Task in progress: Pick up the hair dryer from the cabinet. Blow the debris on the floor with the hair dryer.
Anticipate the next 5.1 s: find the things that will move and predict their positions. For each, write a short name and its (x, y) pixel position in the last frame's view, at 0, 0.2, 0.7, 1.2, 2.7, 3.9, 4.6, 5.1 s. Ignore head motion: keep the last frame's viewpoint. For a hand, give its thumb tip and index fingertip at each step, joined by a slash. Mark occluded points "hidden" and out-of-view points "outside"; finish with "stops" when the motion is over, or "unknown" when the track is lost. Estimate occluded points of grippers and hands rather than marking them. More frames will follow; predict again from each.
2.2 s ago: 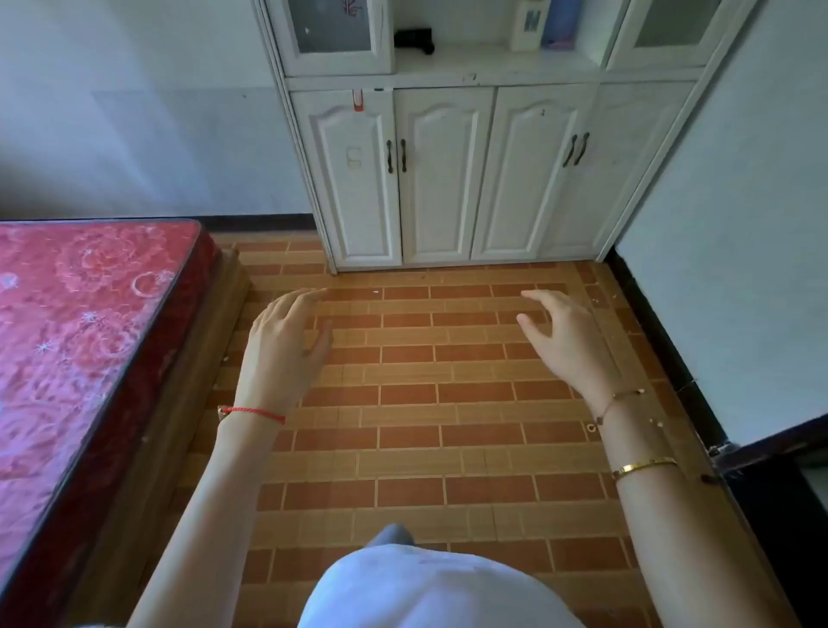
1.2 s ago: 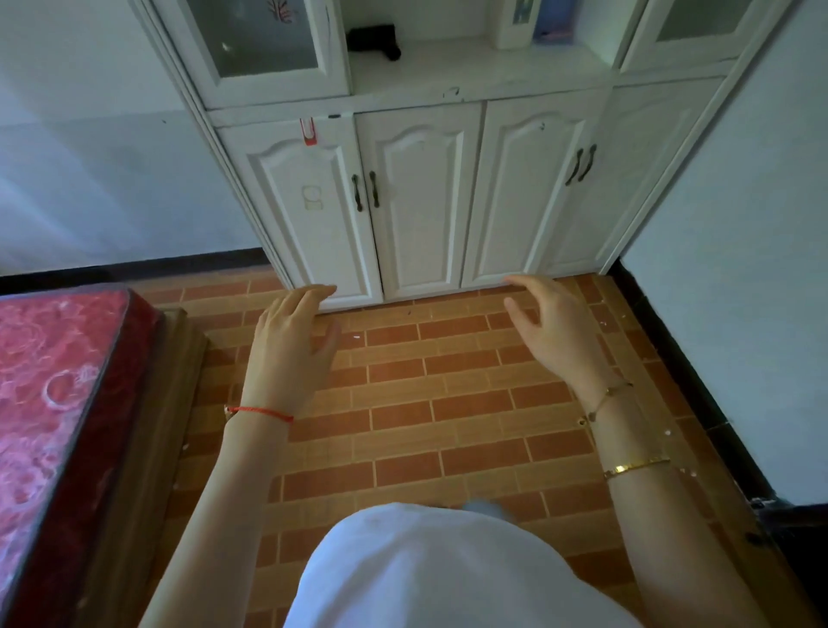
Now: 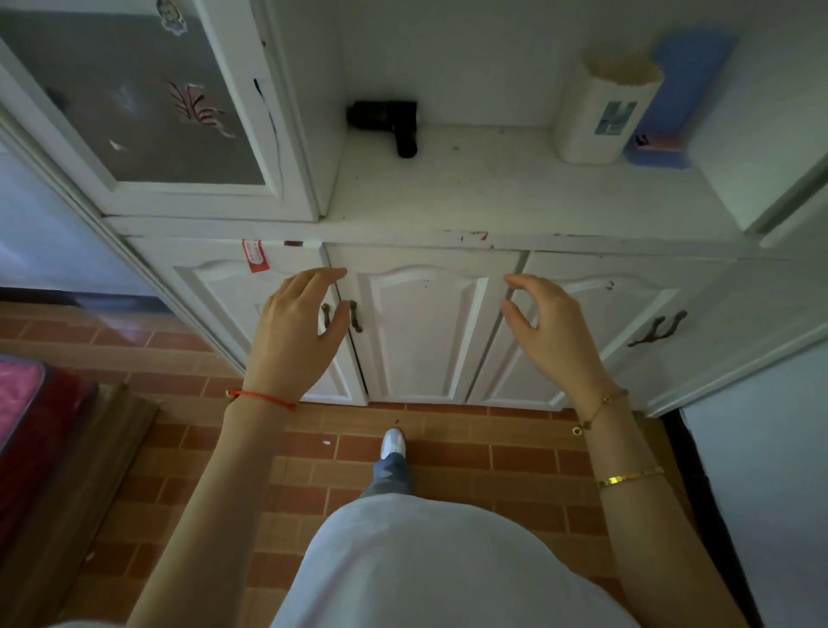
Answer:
black handheld hair dryer: (389, 119) (389, 119) (389, 119) (389, 119) (491, 125) (717, 256) outside outside
left hand: (340, 305)/(340, 274) (353, 235)/(354, 210) (360, 150)/(362, 127) (370, 140)/(369, 121) (433, 142)/(432, 136) (657, 206)/(664, 223) outside outside
right hand: (504, 302)/(506, 277) (484, 240)/(487, 221) (452, 152)/(457, 139) (406, 115)/(422, 120) (486, 141)/(481, 144) (696, 267)/(672, 270) outside outside

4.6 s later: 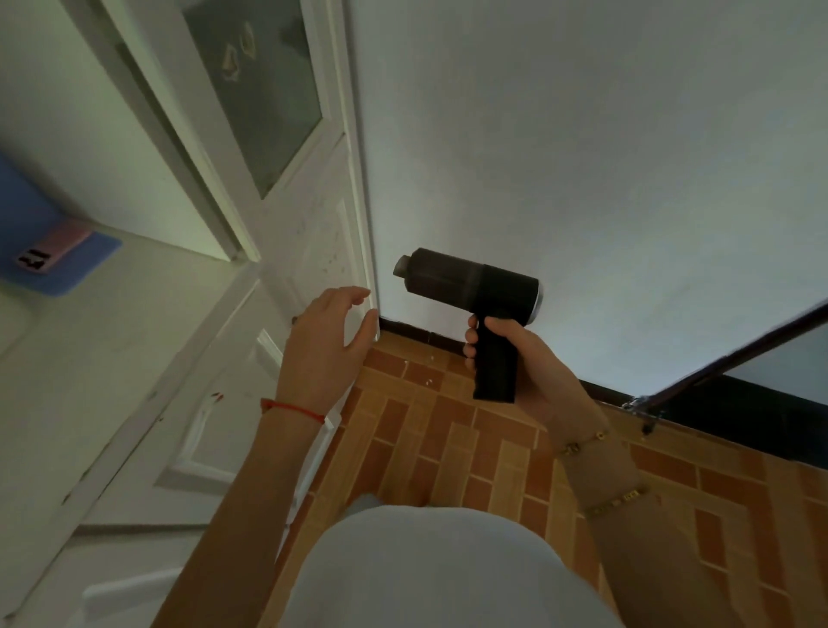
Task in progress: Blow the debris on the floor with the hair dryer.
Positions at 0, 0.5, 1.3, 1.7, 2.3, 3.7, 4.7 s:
black handheld hair dryer: (481, 293) (465, 232) (476, 199) (477, 220) (448, 307) (412, 356) (424, 362)
left hand: (375, 312)/(366, 292) (375, 257)/(368, 243) (396, 223)/(392, 217) (402, 242)/(400, 232) (400, 312)/(399, 310) (389, 385)/(387, 375) (389, 386)/(388, 376)
right hand: (477, 326)/(465, 327) (461, 261)/(455, 267) (473, 233)/(463, 234) (474, 244)/(468, 248) (442, 317)/(445, 320) (407, 361)/(414, 359) (418, 367)/(427, 361)

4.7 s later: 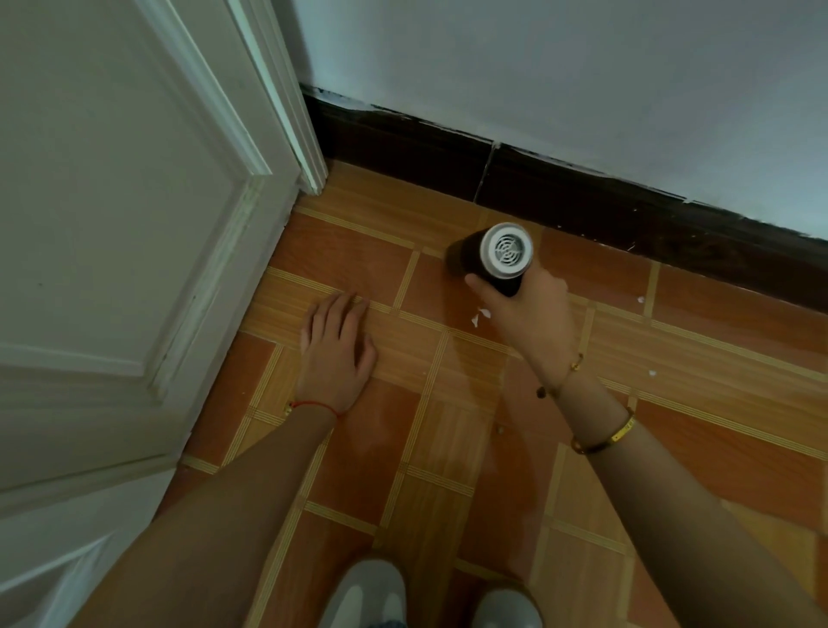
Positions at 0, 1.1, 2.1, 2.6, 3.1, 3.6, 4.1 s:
black handheld hair dryer: (492, 256) (544, 266) (479, 332) (433, 308) (390, 234) (360, 183) (355, 181)
left hand: (366, 335)/(362, 303) (367, 336)/(361, 304) (355, 350)/(346, 317) (338, 354)/(324, 322) stops
right hand: (468, 276)/(496, 253) (519, 285)/(544, 264) (464, 362)/(477, 327) (415, 331)/(436, 292) (371, 258)/(394, 227) (337, 207)/(366, 171) (334, 206)/(364, 169)

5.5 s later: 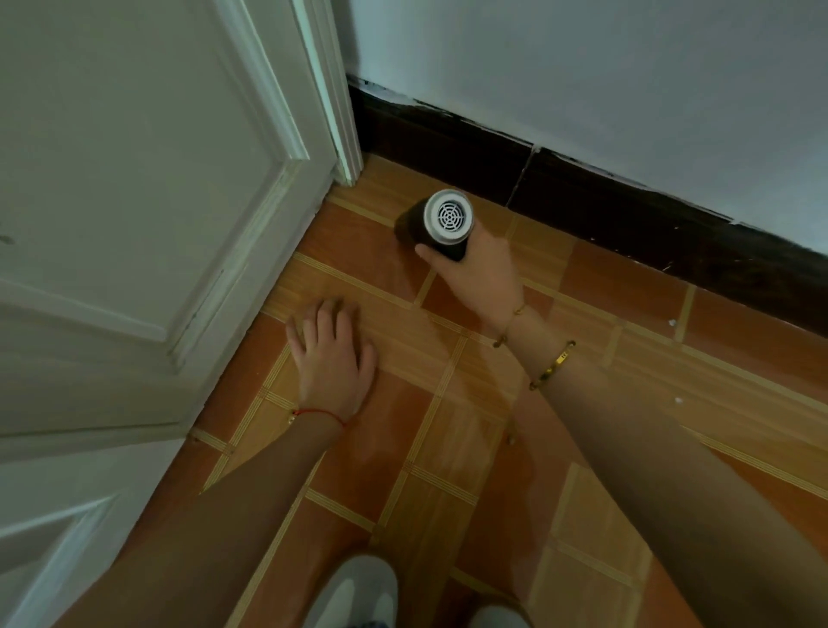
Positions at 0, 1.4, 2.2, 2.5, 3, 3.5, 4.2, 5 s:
black handheld hair dryer: (437, 224) (509, 352) (585, 433) (590, 459) (706, 403) (748, 341) (779, 401) (736, 437)
left hand: (366, 337)/(350, 309) (402, 328)/(414, 294) (440, 369)/(436, 328) (476, 375)/(478, 334) (542, 360)/(543, 324) (562, 359)/(562, 324) stops
right hand: (418, 244)/(448, 209) (494, 377)/(506, 338) (559, 460)/(581, 416) (566, 486)/(587, 444) (673, 410)/(714, 396) (719, 349)/(749, 336) (744, 412)/(772, 400) (710, 454)/(736, 433)

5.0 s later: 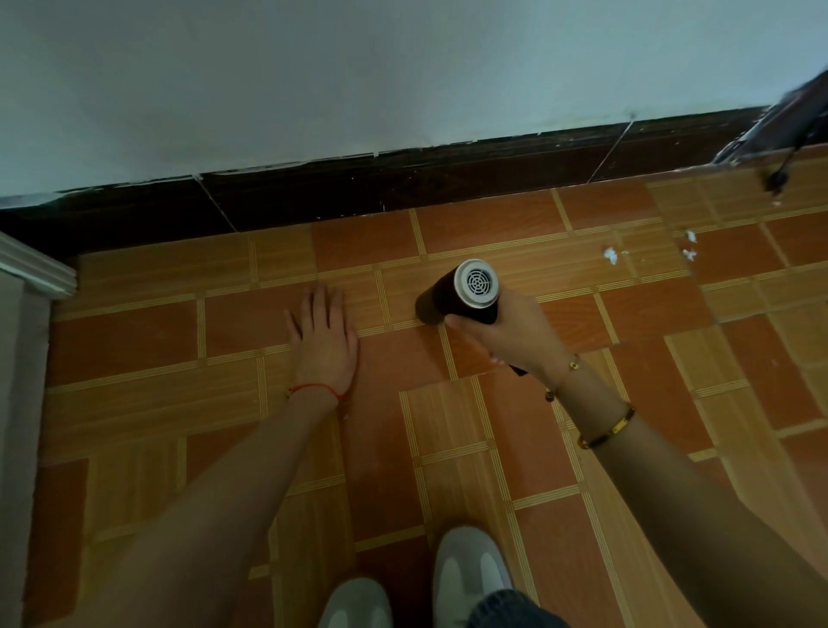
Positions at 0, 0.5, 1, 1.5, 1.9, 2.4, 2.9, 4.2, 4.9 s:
black handheld hair dryer: (462, 294) (429, 279) (538, 296) (659, 282) (690, 258) (692, 246) (693, 253) (775, 267) (758, 253)
left hand: (348, 322)/(334, 291) (353, 323)/(336, 288) (441, 320)/(430, 286) (510, 295)/(498, 266) (507, 296)/(498, 265) (509, 296)/(497, 265) (507, 298)/(498, 266) (583, 284)/(575, 254) (586, 284)/(579, 252)
right hand: (450, 317)/(466, 291) (414, 303)/(432, 275) (523, 314)/(543, 282) (636, 289)/(662, 278) (669, 261)/(677, 270) (668, 251)/(685, 257) (669, 259)/(690, 262) (749, 266)/(764, 279) (734, 255)/(758, 262)

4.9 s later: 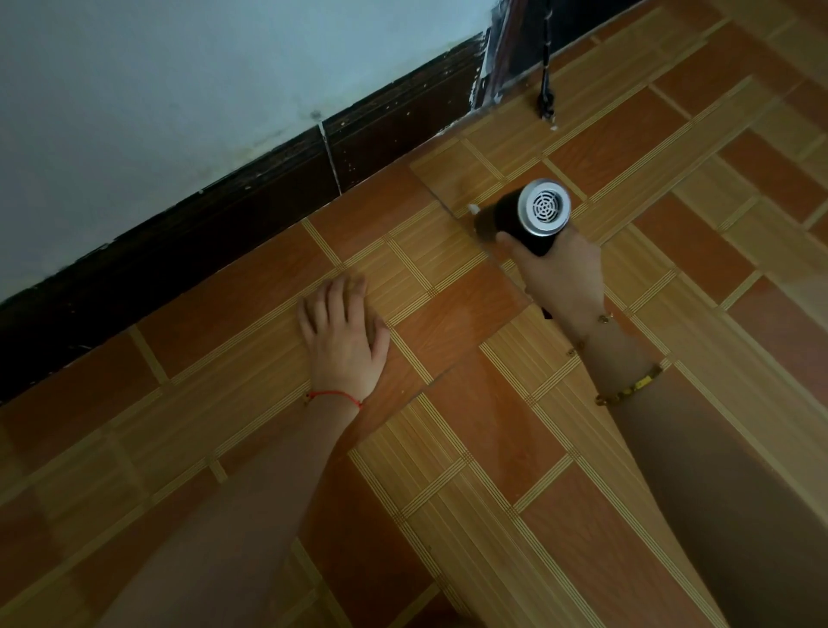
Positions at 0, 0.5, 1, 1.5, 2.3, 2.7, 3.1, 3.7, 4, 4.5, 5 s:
black handheld hair dryer: (527, 216) (520, 191) (497, 186) (525, 190) (556, 217) (530, 259) (583, 296) (620, 313) (534, 255) (460, 162) (431, 239)
left hand: (375, 319)/(356, 282) (375, 319)/(356, 281) (375, 319)/(356, 283) (375, 318)/(356, 283) (375, 319)/(356, 284) (377, 320)/(358, 285) (377, 320)/(357, 288) (376, 322)/(357, 289) (373, 322)/(357, 285) (374, 318)/(357, 286) (310, 356)/(297, 323)
right hand: (500, 233)/(537, 221) (486, 204)/(525, 196) (469, 204)/(506, 185) (498, 204)/(545, 185) (524, 238)/(554, 235) (508, 283)/(537, 271) (550, 311)/(594, 295) (585, 325)/(631, 319) (511, 276)/(543, 261) (436, 182)/(470, 159) (411, 262)/(443, 229)

